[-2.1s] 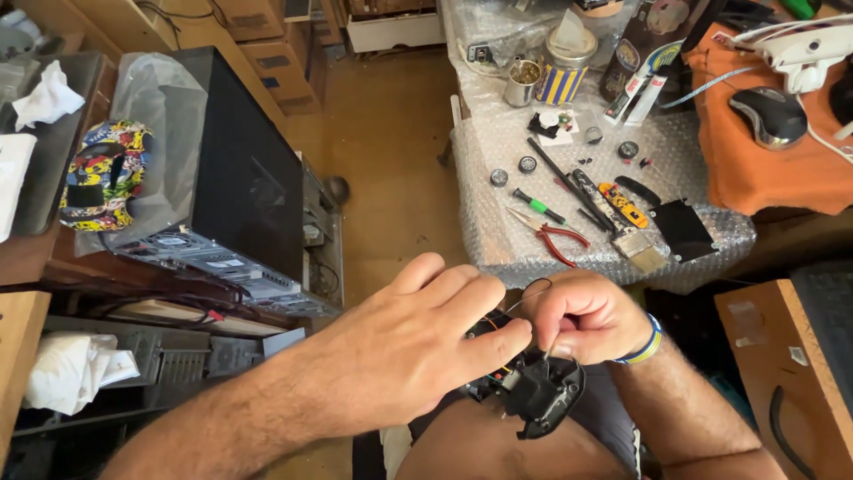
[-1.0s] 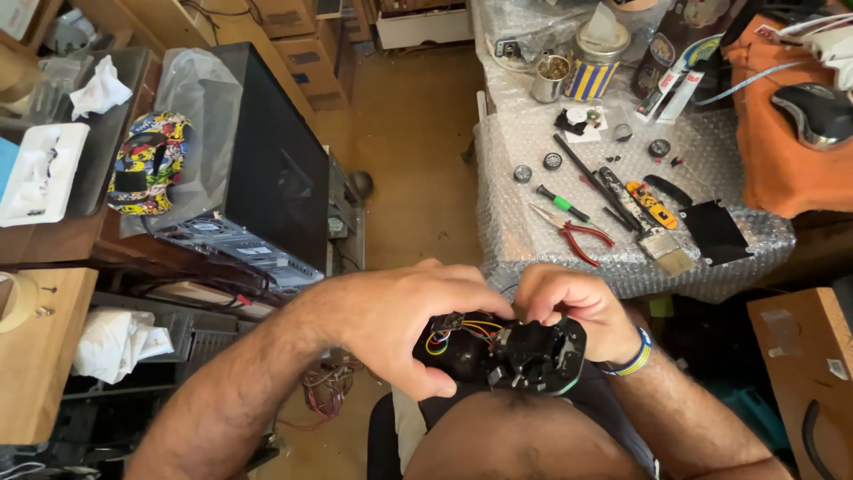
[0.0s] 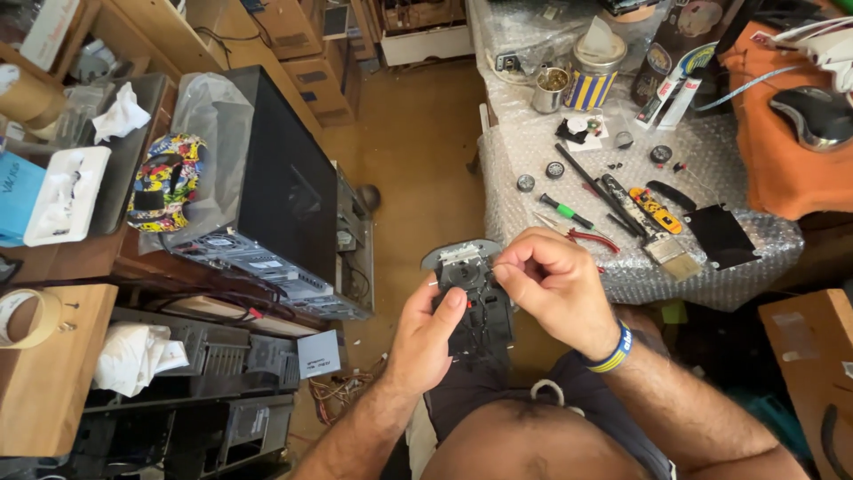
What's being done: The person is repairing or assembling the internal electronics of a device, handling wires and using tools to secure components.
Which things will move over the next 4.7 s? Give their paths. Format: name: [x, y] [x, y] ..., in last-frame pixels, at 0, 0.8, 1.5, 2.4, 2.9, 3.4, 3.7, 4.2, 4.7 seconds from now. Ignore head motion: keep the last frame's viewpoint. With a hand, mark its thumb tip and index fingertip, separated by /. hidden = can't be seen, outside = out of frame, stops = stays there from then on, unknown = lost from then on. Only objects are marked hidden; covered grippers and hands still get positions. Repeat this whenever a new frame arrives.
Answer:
black toy car chassis: [472, 307] [450, 312] [440, 305] [470, 317] [470, 322] [467, 325] [474, 328] [475, 324] [475, 316]
left hand: [462, 291]/[474, 272] [470, 330]/[469, 291] [450, 306]/[447, 280] [477, 327]/[479, 295] [481, 331]/[482, 301] [480, 337]/[484, 306] [489, 341]/[492, 310] [492, 338]/[488, 305] [476, 341]/[481, 296]
right hand: [495, 268]/[502, 276] [484, 298]/[484, 297] [547, 261]/[548, 257] [521, 339]/[503, 308] [517, 349]/[502, 314] [518, 348]/[502, 319] [519, 324]/[512, 317] [515, 315]/[519, 312] [509, 303]/[509, 301]

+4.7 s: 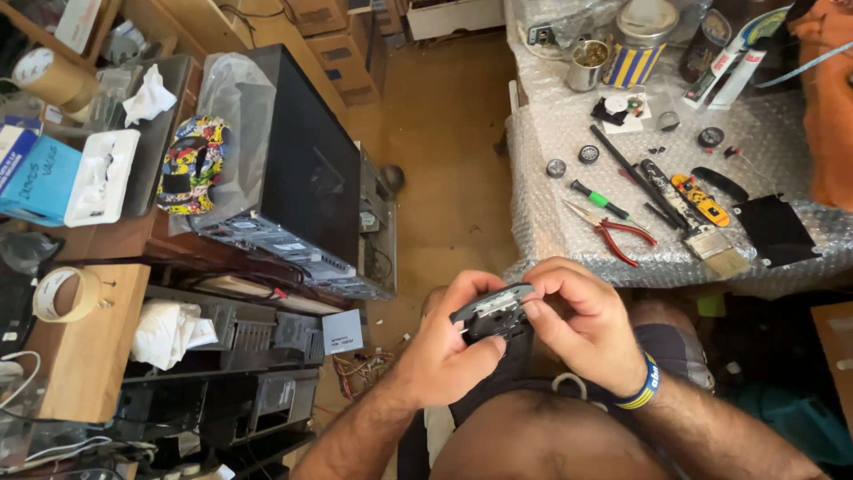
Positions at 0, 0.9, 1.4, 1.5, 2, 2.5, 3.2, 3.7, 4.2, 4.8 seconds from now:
black toy car chassis: [493, 315] [501, 321] [500, 316] [499, 316] [465, 307] [476, 312] [479, 309] [488, 311] [491, 319] [498, 322]
red-handled needle-nose pliers: [601, 227] [601, 227] [601, 227] [601, 227] [601, 227] [605, 224] [603, 303] [577, 336] [570, 342] [574, 343]
left hand: [493, 341]/[501, 293] [490, 342]/[503, 303] [493, 339]/[507, 292] [488, 340]/[514, 291] [465, 330]/[483, 286] [478, 333]/[488, 284] [487, 319]/[491, 280] [496, 319]/[499, 286] [499, 325]/[502, 292] [502, 330]/[510, 296]
right hand: [530, 303]/[530, 300] [534, 317]/[531, 314] [542, 309]/[532, 304] [543, 306]/[538, 309] [595, 250]/[612, 234] [604, 252]/[630, 235] [604, 335]/[600, 352] [583, 366]/[563, 369] [578, 373]/[557, 372] [580, 372]/[562, 377]

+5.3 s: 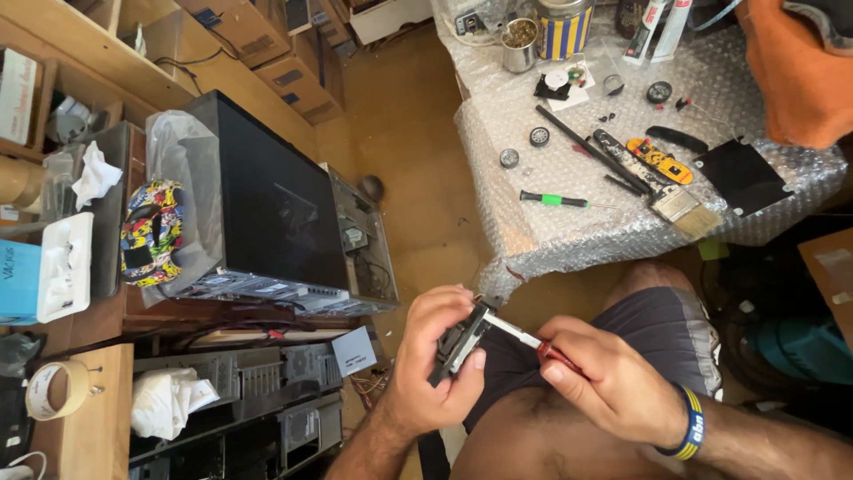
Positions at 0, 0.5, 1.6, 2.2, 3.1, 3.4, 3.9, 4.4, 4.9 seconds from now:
black toy car chassis: [460, 343] [508, 279] [531, 299] [515, 343] [515, 351] [510, 355] [508, 357] [505, 357] [501, 361]
red-handled needle-nose pliers: [542, 347] [573, 291] [603, 254] [591, 310] [595, 317] [590, 321] [585, 322] [581, 324] [570, 326]
small black toy wheel: [509, 157] [509, 157] [524, 253] [528, 311] [532, 315] [528, 322] [525, 322] [523, 317] [520, 316]
left hand: [477, 352]/[466, 309] [436, 349]/[474, 252] [530, 263]/[521, 240] [524, 316]/[528, 293] [523, 319]/[532, 298] [522, 324]/[531, 303] [514, 322]/[526, 307] [485, 385]/[523, 306] [480, 417]/[516, 300]
right hand: [547, 369]/[553, 371] [572, 318]/[574, 327] [607, 309]/[613, 325] [603, 356]/[608, 372] [604, 362]/[610, 377] [601, 364]/[606, 378] [599, 366]/[604, 383] stops

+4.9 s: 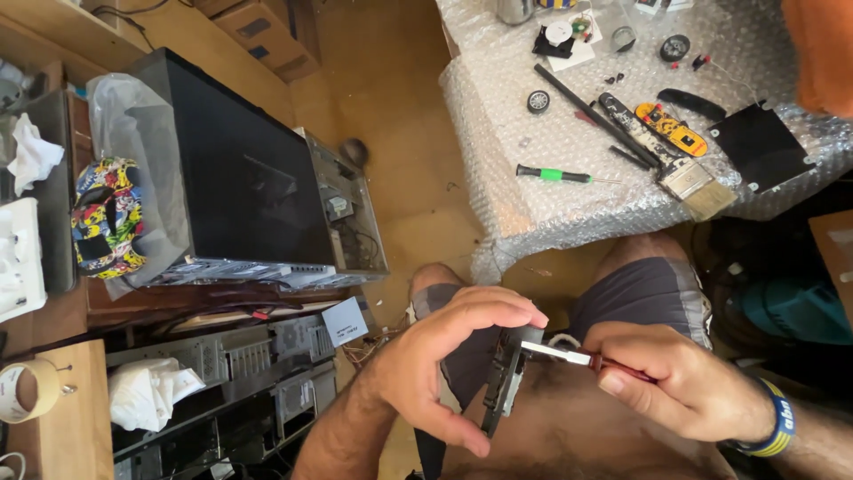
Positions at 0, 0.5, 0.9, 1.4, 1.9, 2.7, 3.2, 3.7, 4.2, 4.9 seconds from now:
black toy car chassis: [505, 379] [507, 381] [496, 406] [502, 412] [505, 415] [504, 405] [497, 402] [561, 429] stops
red-handled needle-nose pliers: [592, 360] [592, 359] [590, 384] [595, 387] [594, 387] [593, 380] [588, 378] [640, 416] [648, 422] [644, 426]
small black toy wheel: [528, 333] [526, 332] [526, 366] [529, 369] [533, 372] [532, 361] [530, 356] [585, 383] stops
left hand: [484, 454]/[523, 317] [484, 429]/[516, 309] [470, 448]/[519, 347] [488, 445]/[522, 351] [491, 454]/[522, 355] [486, 448]/[522, 344] [469, 443]/[518, 337] [541, 475]/[580, 361] [552, 466]/[588, 366] [549, 465]/[582, 368]
right hand: [608, 379]/[621, 392] [605, 378]/[625, 394] [609, 405]/[623, 416] [612, 410]/[622, 419] [610, 406]/[616, 417] [610, 409]/[593, 410] [608, 410]/[578, 391] [661, 442]/[642, 438] [671, 451]/[638, 428] [670, 458]/[633, 431]

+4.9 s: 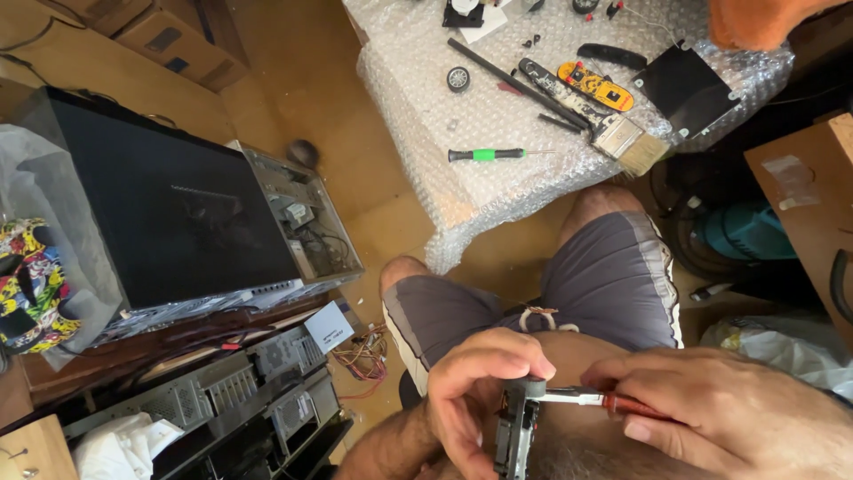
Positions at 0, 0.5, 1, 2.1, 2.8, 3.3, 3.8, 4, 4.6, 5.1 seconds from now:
left hand: [497, 479]/[522, 366] [502, 478]/[525, 359] outside/[527, 363] outside/[522, 359] outside/[524, 363] outside/[519, 358] outside/[519, 363] outside/[518, 366] outside/[517, 366] outside/[524, 363]
right hand: [629, 430]/[596, 405] [627, 426]/[597, 404] [629, 424]/[618, 417] [631, 418]/[628, 405] [628, 422]/[610, 403] [628, 415]/[615, 397] [618, 419]/[608, 410] [617, 421]/[607, 414] [619, 423]/[609, 416] [624, 413]/[601, 383]

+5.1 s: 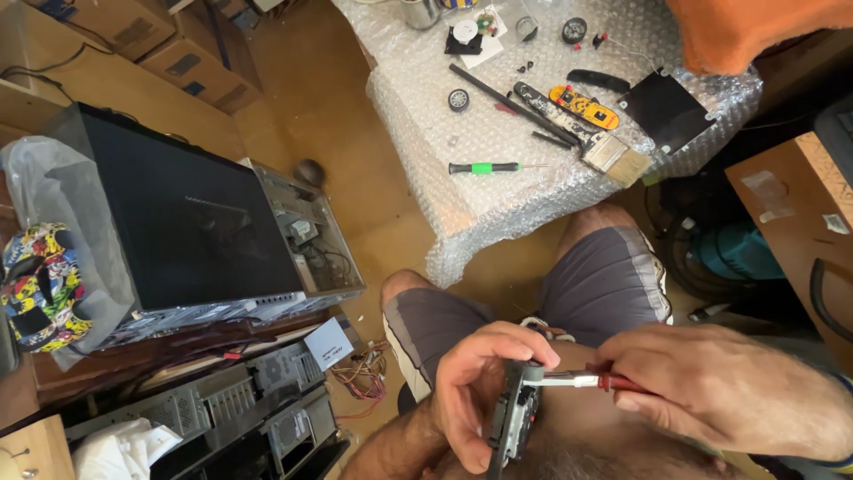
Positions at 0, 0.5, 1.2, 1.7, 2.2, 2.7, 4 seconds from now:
black toy car chassis: [514, 416] [513, 414] [513, 417] [512, 422] [511, 421] [480, 404] [483, 393]
red-handled needle-nose pliers: [601, 381] [599, 382] [598, 378] [596, 385] [594, 384] [611, 355] [547, 298]
small black toy wheel: [530, 372] [531, 371] [528, 370] [527, 376] [525, 374] [488, 355] [518, 349]
left hand: [482, 467]/[522, 352] [485, 467]/[528, 352] [482, 472]/[524, 355] [489, 475]/[524, 360] [489, 472]/[523, 355] [448, 453]/[484, 332] [434, 375]/[481, 265]
right hand: [617, 405]/[597, 381] [619, 403]/[607, 386] [611, 393]/[614, 385] [605, 401]/[608, 398] [605, 401]/[605, 400] [624, 383]/[597, 377] [532, 369]/[537, 324]

